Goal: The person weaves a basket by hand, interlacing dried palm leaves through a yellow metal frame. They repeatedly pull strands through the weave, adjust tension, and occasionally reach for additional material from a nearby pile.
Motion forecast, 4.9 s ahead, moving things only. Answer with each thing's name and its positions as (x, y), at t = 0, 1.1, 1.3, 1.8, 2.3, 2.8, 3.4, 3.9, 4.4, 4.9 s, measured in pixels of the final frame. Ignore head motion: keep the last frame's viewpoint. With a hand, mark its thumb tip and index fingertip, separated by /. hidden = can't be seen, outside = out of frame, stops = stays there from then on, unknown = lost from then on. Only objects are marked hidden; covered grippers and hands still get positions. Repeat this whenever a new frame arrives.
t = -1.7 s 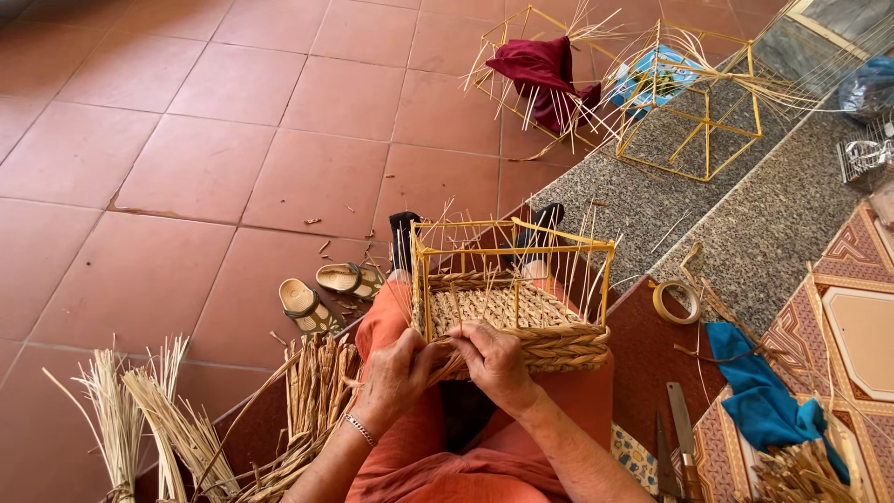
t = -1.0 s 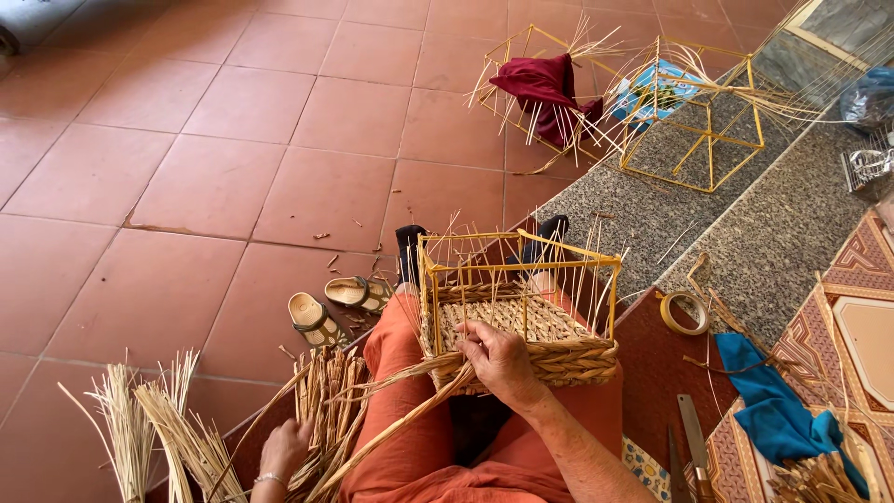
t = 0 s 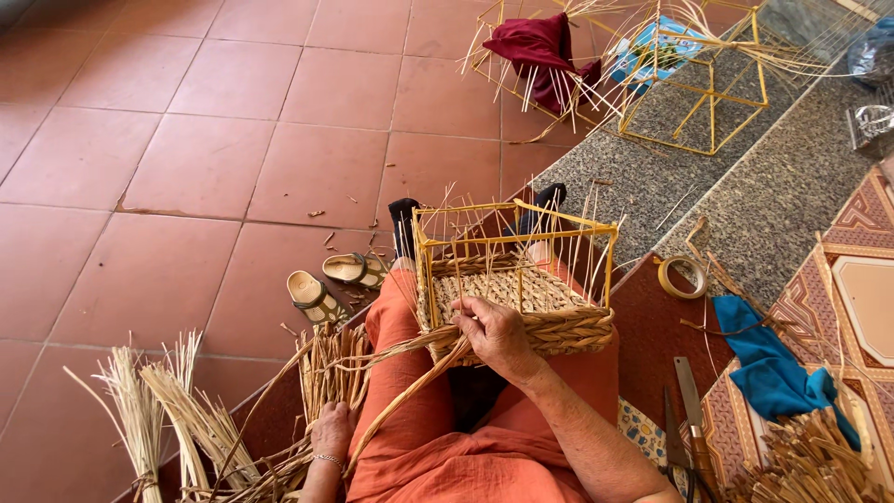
woven basket with yellow metal frame: (514, 291) (507, 293) (507, 291) (503, 291) (502, 288) (506, 288) (497, 281) (495, 281) stops
long dried palm leaf strand: hidden (345, 374) (344, 387) (313, 391) (343, 363) (348, 374) (392, 245) (518, 233) (491, 225) (355, 344)
left hand: (367, 391)/(351, 394) (362, 374)/(364, 356) (387, 389)/(390, 365) (430, 349)/(423, 342) (456, 343)/(455, 336) (427, 387)/(427, 367) (426, 322)/(425, 305) (429, 318)/(419, 299) (386, 337)/(376, 327) (298, 341)/(329, 338)
right hand: (455, 317)/(456, 303) (476, 348)/(475, 331) (468, 374)/(463, 363) (462, 332)/(467, 318) (468, 341)/(471, 338) (460, 316)/(446, 313) (449, 313)/(454, 298) (427, 324)/(433, 315) (424, 324)/(431, 317) (427, 321)/(435, 295)

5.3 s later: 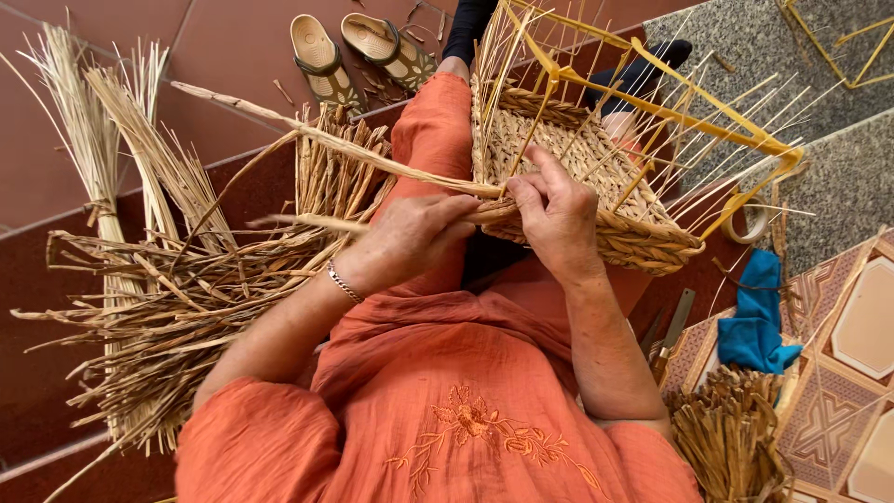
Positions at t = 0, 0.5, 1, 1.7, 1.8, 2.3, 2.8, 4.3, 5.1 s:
woven basket with yellow metal frame: (603, 156) (605, 150) (566, 69) (563, 86) (562, 104) (538, 146) (557, 138) (549, 137) (544, 139)
long dried palm leaf strand: (335, 142) (386, 133) (396, 59) (458, 174) (479, 205) (505, 312) (553, 321) (586, 339) (571, 127)
left hand: (469, 225)/(473, 203) (444, 147)/(434, 122) (393, 64)/(360, 31) (466, 27)/outside (463, 68)/(421, 35) (417, 163)/(381, 135) (554, 231)/(561, 226) (556, 219)/(574, 205) (606, 198)/(602, 193)
right hand: (512, 175)/(528, 142) (491, 175)/(499, 164) (712, 128)/(705, 104) (657, 170)/(657, 150) (666, 183)/(690, 152) (653, 211)/(656, 192) (656, 205)/(668, 196) (643, 191)/(659, 180) (637, 210)/(636, 195)

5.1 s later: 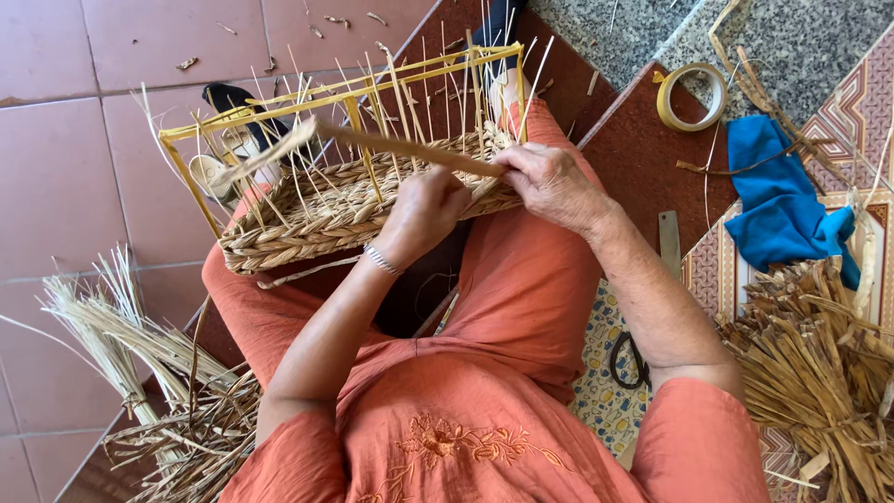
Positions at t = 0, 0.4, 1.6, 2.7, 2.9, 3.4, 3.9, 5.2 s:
long dried palm leaf strand: (377, 142) (330, 156) (397, 215) (349, 269) (434, 276) (426, 289) (413, 297) (400, 292)
left hand: (469, 181)/(463, 178) (465, 173)/(470, 163) (431, 220)/(433, 202) (464, 164)/(464, 153) (455, 212)/(467, 201) (422, 217)/(421, 211) (449, 247)/(448, 207) (401, 218)/(400, 210)
right hand: (506, 175)/(494, 162) (497, 168)/(498, 158) (484, 163)/(490, 124) (488, 183)/(479, 170) (473, 183)/(462, 170) (463, 183)/(470, 179) (456, 170)/(448, 163) (442, 175)/(454, 180)

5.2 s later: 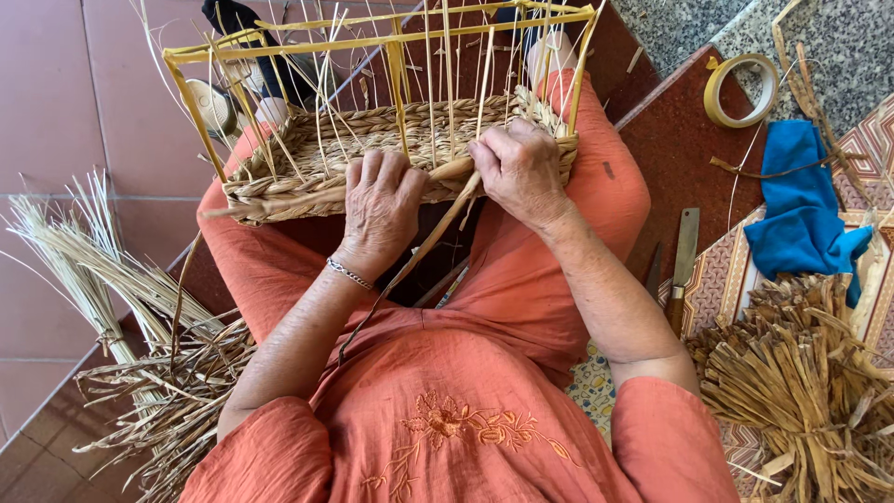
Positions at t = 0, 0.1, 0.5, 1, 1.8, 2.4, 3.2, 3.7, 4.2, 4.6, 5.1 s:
woven basket with yellow metal frame: (394, 129) (395, 126) (394, 128) (391, 117) (391, 119) (395, 83) (390, 53) (389, 49) (382, 48) (377, 57) (398, 64)
long dried palm leaf strand: (412, 263) (419, 245) (341, 186) (380, 56) (413, 211) (413, 200) (443, 144) (447, 131) (444, 140) (423, 158) (398, 158)
curved dried palm leaf strand: (182, 279) (182, 279) (182, 279) (182, 279) (182, 279) (182, 279) (182, 279) (182, 279) (120, 311) (99, 258) (252, 131)
left hand: (421, 184)/(422, 176) (428, 188)/(422, 174) (437, 190)/(437, 184) (436, 156)/(441, 148) (410, 180)/(404, 159) (179, 192)/(158, 180) (261, 279)/(218, 231) (215, 374)/(164, 323) (107, 272)/(73, 270) (70, 264)/(54, 242) (270, 138)/(267, 110)
right hand: (471, 143)/(483, 151) (467, 140)/(483, 145) (467, 155)/(455, 144) (472, 153)/(464, 142) (460, 161)/(457, 152) (478, 98)/(476, 79) (473, 58)/(477, 39) (466, 57)/(467, 35) (452, 63)/(450, 41) (450, 69)/(456, 49) (451, 85)/(451, 62)

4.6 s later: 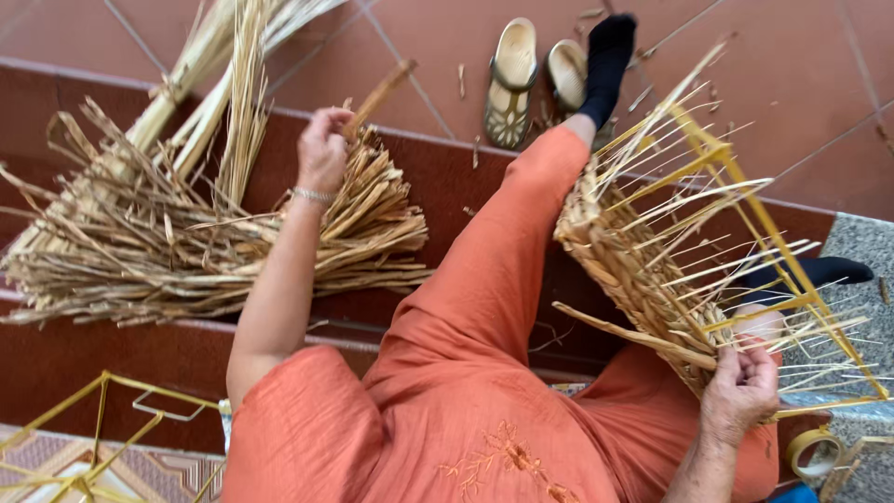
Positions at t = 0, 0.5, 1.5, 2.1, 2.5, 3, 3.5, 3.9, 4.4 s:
woven basket with yellow metal frame: (684, 258) (704, 293) (715, 317) (692, 332) (690, 329) (698, 337) (682, 323) (698, 338) (688, 334)
long dried palm leaf strand: (631, 335) (626, 325) (580, 337) (558, 367) hidden hidden hidden hidden hidden
curved dried palm leaf strand: (349, 123) (611, 245) (611, 268) (576, 271) (576, 268) (580, 268) (557, 267) (544, 324) (536, 305)
left hand: (346, 121)/(361, 99) (658, 305)/(689, 304) (694, 376)/(693, 358) (675, 389)/(688, 380) (673, 395)/(692, 391) (687, 355)/(714, 368) (693, 351)/(684, 346) (656, 396)/(682, 393) (621, 364)/(635, 349)
right hand: (728, 335)/(745, 331) (717, 341)/(735, 334) (707, 382)/(715, 384) (669, 408)/(683, 409) (688, 373)/(716, 373) (684, 395)/(701, 383) (696, 388)/(705, 380) (686, 378)/(692, 378) (684, 363)/(725, 358)

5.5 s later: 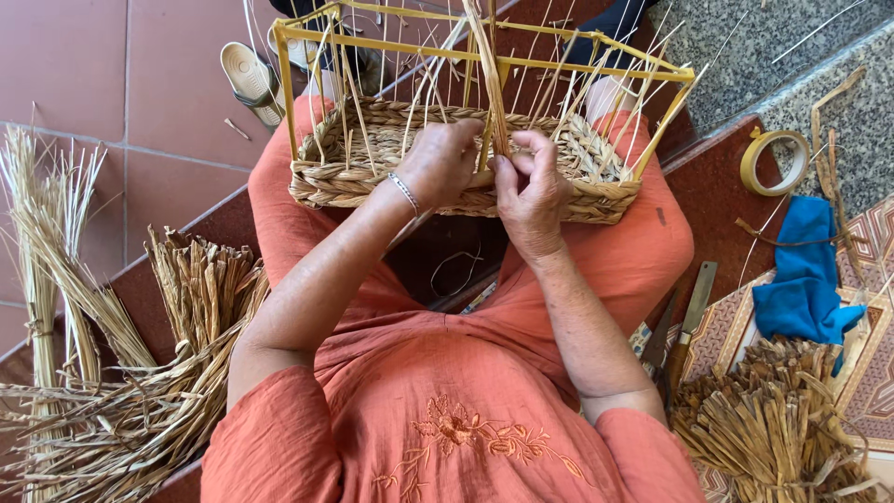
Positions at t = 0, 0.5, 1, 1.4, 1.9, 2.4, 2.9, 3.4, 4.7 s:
curved dried palm leaf strand: (486, 63) (535, 61) (581, 70) (497, 100) (391, 190) (289, 194) (331, 240) (350, 274) (344, 237)
left hand: (472, 147)/(479, 132) (479, 148)/(468, 118) (457, 190)/(451, 177) (410, 177)/(410, 182) (346, 180)/(332, 181) (320, 219)/(310, 202) (452, 154)/(442, 152) (456, 233)/(463, 216) (413, 211)/(419, 195)
right hand: (500, 155)/(514, 140) (493, 169)/(489, 160) (479, 168)/(492, 139) (471, 161)/(490, 139) (473, 162)/(498, 130) (468, 172)/(463, 160) (477, 164)/(475, 155) (456, 168)/(455, 164) (452, 167)/(439, 152)

